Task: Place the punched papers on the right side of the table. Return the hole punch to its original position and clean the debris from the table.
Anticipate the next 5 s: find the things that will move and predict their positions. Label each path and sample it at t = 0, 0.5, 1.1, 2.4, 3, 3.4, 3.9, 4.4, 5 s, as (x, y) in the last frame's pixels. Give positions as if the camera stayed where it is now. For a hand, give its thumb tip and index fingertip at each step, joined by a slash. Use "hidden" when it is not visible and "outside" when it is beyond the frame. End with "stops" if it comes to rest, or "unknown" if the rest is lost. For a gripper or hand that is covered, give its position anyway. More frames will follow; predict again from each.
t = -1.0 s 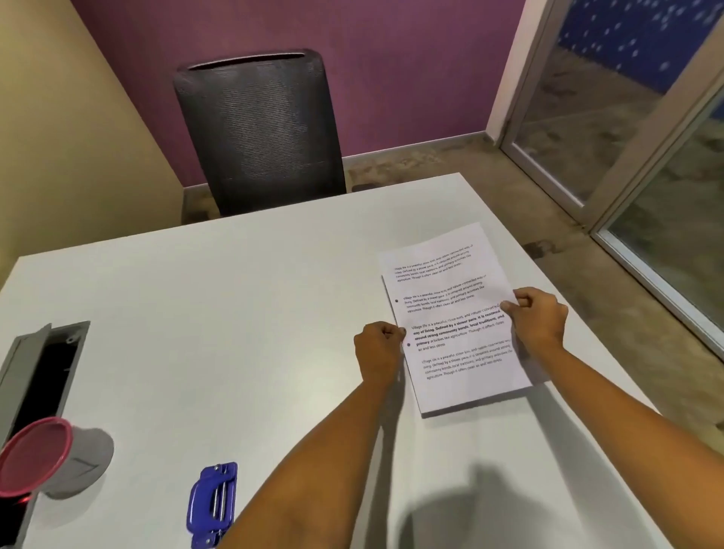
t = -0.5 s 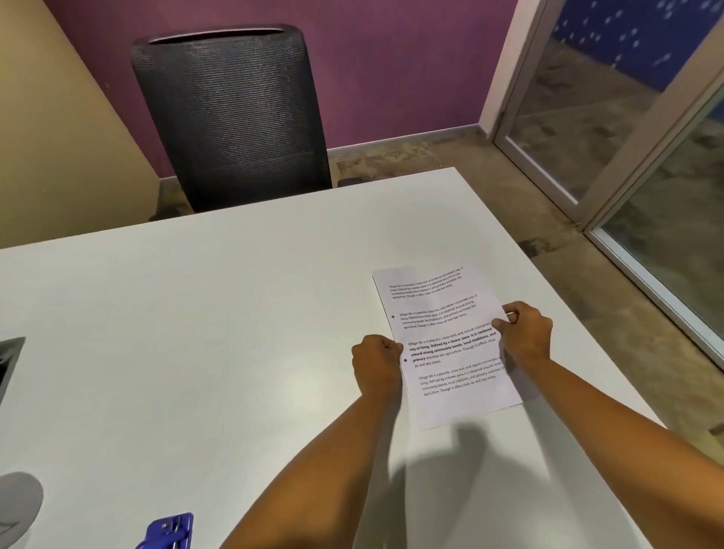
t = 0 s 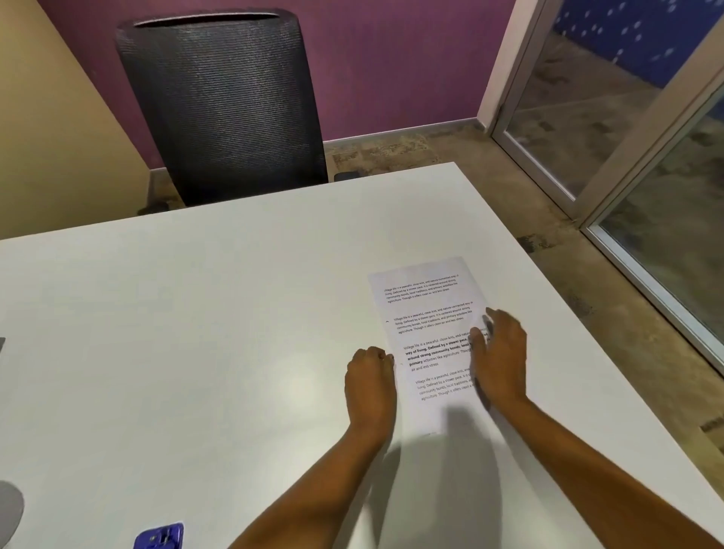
punched printed papers: (437, 337) (453, 333) stops
blue hole punch: (159, 539) (159, 539) (159, 539) (180, 541) outside outside outside outside outside
left hand: (385, 357)/(386, 368) (372, 386)/(367, 354) (356, 411)/(343, 376) outside outside outside outside outside outside
right hand: (477, 331)/(490, 313) (462, 347)/(481, 327) (458, 385)/(476, 356) outside/(326, 520) outside/(327, 521) outside/(327, 523) outside/(325, 523) outside outside

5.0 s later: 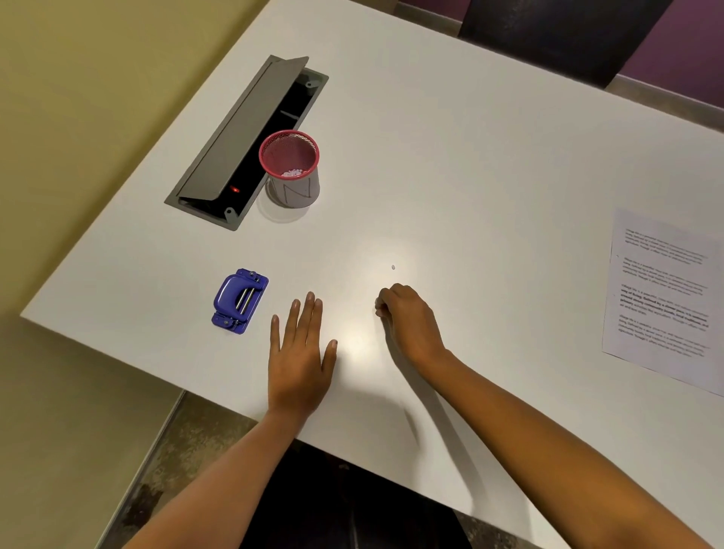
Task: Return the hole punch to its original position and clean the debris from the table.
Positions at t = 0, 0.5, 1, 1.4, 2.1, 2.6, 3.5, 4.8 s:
right hand: (396, 315)/(387, 315) (399, 308)/(389, 310) (389, 304)/(385, 310) (399, 304)/(395, 309) (398, 266)/(397, 265) (415, 255)/(409, 259) (406, 262)/(405, 268) (319, 139)/(302, 140)

